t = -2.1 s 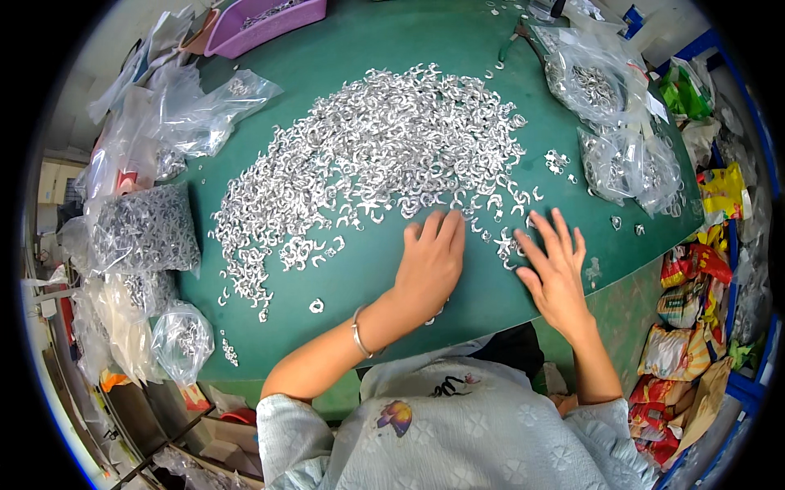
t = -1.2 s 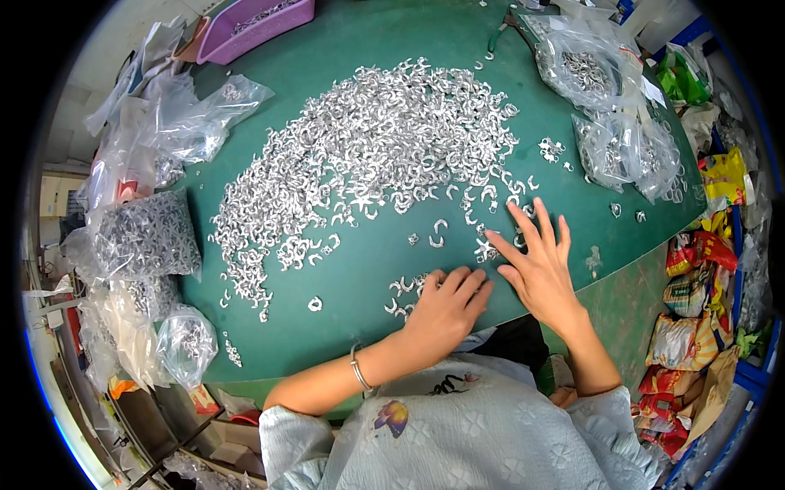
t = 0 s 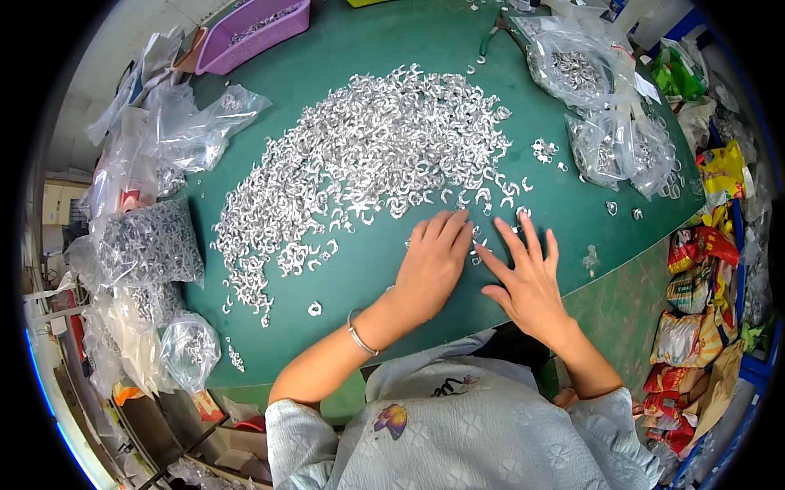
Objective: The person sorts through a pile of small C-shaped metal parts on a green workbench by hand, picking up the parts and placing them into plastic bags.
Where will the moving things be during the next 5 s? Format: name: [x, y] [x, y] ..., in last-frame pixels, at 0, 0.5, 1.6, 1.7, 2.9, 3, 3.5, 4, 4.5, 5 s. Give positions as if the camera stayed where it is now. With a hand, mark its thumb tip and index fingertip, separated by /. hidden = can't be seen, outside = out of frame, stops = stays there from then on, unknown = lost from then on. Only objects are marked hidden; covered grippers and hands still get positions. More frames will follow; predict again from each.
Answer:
bunch of C-shaped metal parts: hidden hidden [426, 304] [426, 304] [416, 291] [439, 285] [447, 282] [439, 288] [462, 279] [459, 279]
star-shaped metal part: [480, 250] [510, 215] hidden hidden hidden [533, 223] stops
left hand: [452, 261]/[469, 232] [444, 281]/[450, 257] [444, 236]/[450, 217] [448, 240]/[455, 221] [455, 288]/[469, 265] [449, 298]/[463, 276] [448, 291]/[462, 264] [411, 255]/[428, 220] [439, 277]/[468, 242] [432, 276]/[456, 239]
right hand: [491, 288]/[486, 250] [519, 261]/[517, 230] [515, 264]/[520, 225] [509, 267]/[515, 226] [476, 257]/[477, 213] [475, 285]/[473, 240] [488, 279]/[482, 232] [481, 268]/[475, 221] [479, 310]/[478, 249] [470, 286]/[488, 225]

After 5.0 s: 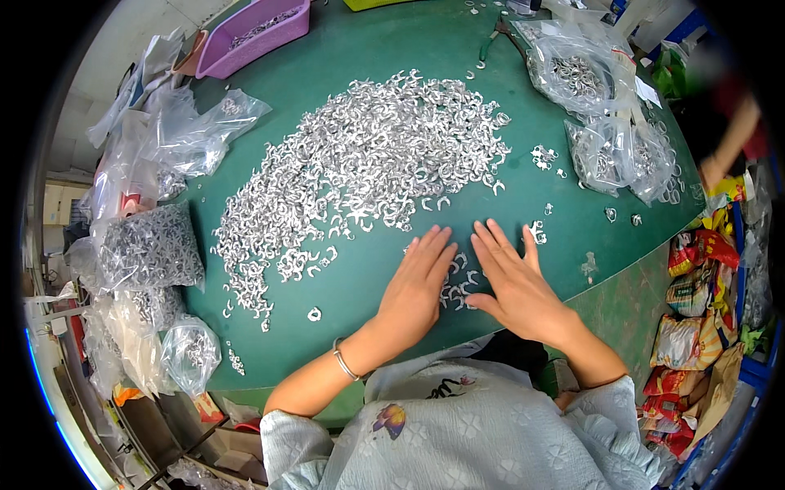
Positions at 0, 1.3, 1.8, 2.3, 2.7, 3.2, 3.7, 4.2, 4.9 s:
bunch of C-shaped metal parts: [457, 285] [460, 286] [463, 286] [459, 288] [439, 293] [441, 290] [446, 286] [438, 291] [429, 295]
left hand: [431, 282]/[455, 246] [441, 298]/[457, 255] [438, 288]/[458, 248] [423, 288]/[443, 242] [362, 290]/[377, 249] [401, 322]/[394, 285] [416, 294]/[413, 279] [375, 262]/[371, 242] [404, 346]/[409, 331]
right hand: [469, 293]/[487, 231] [470, 251]/[464, 207] [485, 263]/[480, 228] [483, 306]/[483, 256] [525, 286]/[530, 244] [469, 330]/[486, 266] [470, 306]/[473, 250] [475, 294]/[471, 250] [449, 304]/[441, 258]

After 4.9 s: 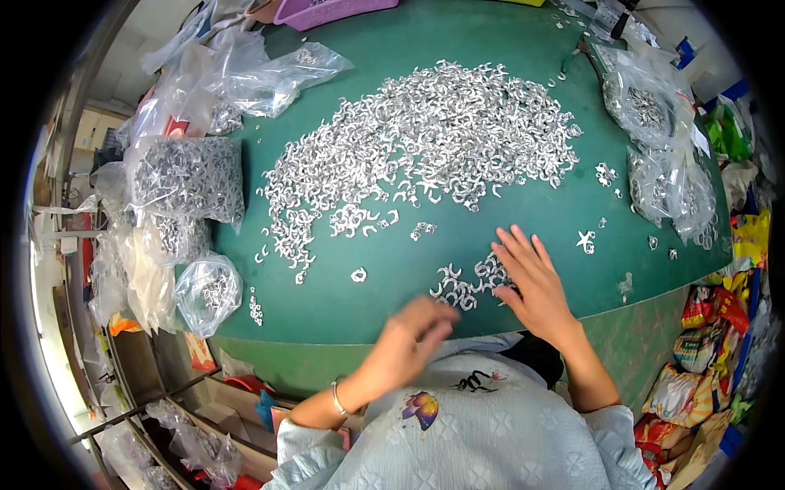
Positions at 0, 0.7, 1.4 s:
bunch of C-shaped metal parts: [476, 281] [451, 299] [471, 336]
left hand: [443, 325]/[451, 312] [444, 302]/[492, 315] [467, 304]/[495, 319]
right hand: [494, 293]/[497, 246] [453, 332]/[431, 300] [463, 389]/[445, 365]

